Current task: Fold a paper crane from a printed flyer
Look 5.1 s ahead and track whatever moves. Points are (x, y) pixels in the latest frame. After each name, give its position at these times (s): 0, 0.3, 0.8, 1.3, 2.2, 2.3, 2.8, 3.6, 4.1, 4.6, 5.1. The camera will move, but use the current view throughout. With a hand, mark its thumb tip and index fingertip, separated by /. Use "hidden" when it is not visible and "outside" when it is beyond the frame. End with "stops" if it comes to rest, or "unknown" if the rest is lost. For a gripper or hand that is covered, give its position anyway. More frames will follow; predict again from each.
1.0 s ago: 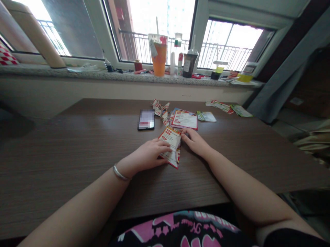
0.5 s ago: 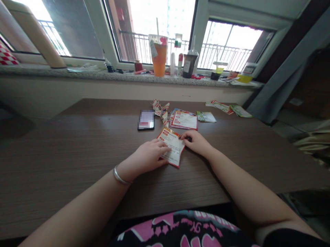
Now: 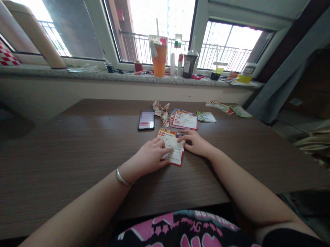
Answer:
left hand: (170, 162)/(174, 151) (171, 162)/(173, 154) (170, 162)/(177, 155) (172, 162)/(183, 156) (174, 161)/(181, 151) (174, 161)/(180, 150) (174, 161)/(180, 151) (174, 165)/(176, 148) (171, 162)/(175, 135) (171, 154)/(174, 132) (171, 153)/(173, 128)
right hand: (184, 144)/(179, 143) (182, 146)/(178, 145) (179, 142)/(179, 141) (180, 140)/(178, 139) (180, 138)/(180, 132) (180, 138)/(179, 134) (179, 140)/(182, 141) (178, 142)/(183, 142) (177, 139)/(182, 139) (176, 142)/(181, 143) (176, 147)/(176, 147)

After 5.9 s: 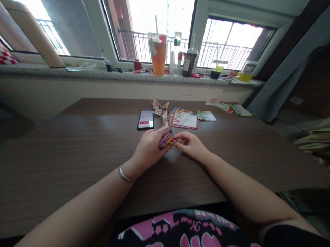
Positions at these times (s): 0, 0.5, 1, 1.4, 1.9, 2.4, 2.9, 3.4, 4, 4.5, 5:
creased red and white printed flyer: (167, 140) (168, 140) (167, 133) (168, 132) (169, 132) (169, 132) (169, 132) (169, 133) stops
left hand: (170, 145)/(168, 128) (170, 143)/(170, 138) (171, 142)/(172, 141) (169, 142)/(171, 139) (168, 142)/(172, 139) (168, 142)/(171, 138) (167, 143)/(171, 139) (169, 145)/(171, 144) (169, 146)/(170, 147) stops

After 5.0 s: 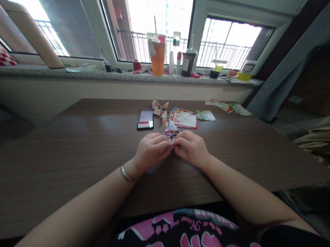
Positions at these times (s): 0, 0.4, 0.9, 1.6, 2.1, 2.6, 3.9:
left hand: (170, 146)/(169, 148) (169, 145)/(166, 148) (171, 146)/(167, 148) (170, 144)/(168, 146) (170, 144)/(168, 146) (165, 140)/(165, 138) (160, 137)/(161, 130)
right hand: (176, 145)/(173, 146) (177, 143)/(175, 144) (177, 144)/(175, 144) (178, 142)/(175, 141) (178, 140)/(176, 141) (181, 138)/(178, 139) (179, 139)/(177, 138)

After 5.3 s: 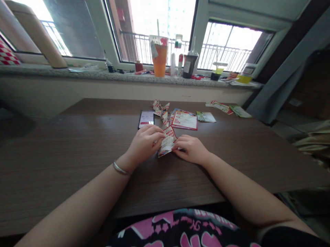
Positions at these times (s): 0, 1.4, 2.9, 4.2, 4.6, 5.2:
left hand: (163, 139)/(165, 139) (168, 156)/(172, 158) (170, 160)/(176, 159) (170, 161)/(177, 157) (169, 160)/(176, 155) (165, 153)/(173, 145)
right hand: (175, 151)/(173, 152) (178, 153)/(176, 153) (179, 143)/(178, 141) (180, 138)/(177, 137) (180, 139)/(177, 138) (179, 142)/(174, 142)

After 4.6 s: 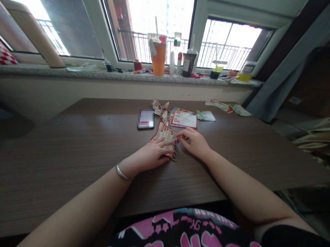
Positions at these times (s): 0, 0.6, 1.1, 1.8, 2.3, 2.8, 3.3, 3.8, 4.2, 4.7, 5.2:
creased red and white printed flyer: (166, 138) (167, 139) (171, 137) (172, 142) (173, 143) (172, 143) (170, 140) (172, 139) stops
left hand: (169, 159)/(176, 154) (165, 153)/(173, 145) (167, 150)/(173, 131) (167, 152)/(172, 129) (168, 156)/(173, 130) (168, 156)/(173, 129) (166, 148)/(170, 124) (169, 146)/(172, 138) (169, 145)/(172, 142) (172, 144)/(173, 142) (170, 143)/(169, 143)
right hand: (180, 138)/(176, 137) (179, 141)/(174, 141) (180, 136)/(179, 131) (180, 141)/(176, 134) (180, 137)/(182, 129) (180, 139)/(179, 132) (179, 139)/(179, 137) (175, 144)/(175, 140) (175, 144)/(176, 144) (174, 143)/(174, 144) (175, 142)/(172, 141)

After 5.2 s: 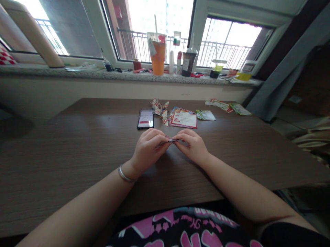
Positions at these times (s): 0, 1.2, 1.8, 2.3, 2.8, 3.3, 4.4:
creased red and white printed flyer: (173, 141) (171, 134) (172, 132) stops

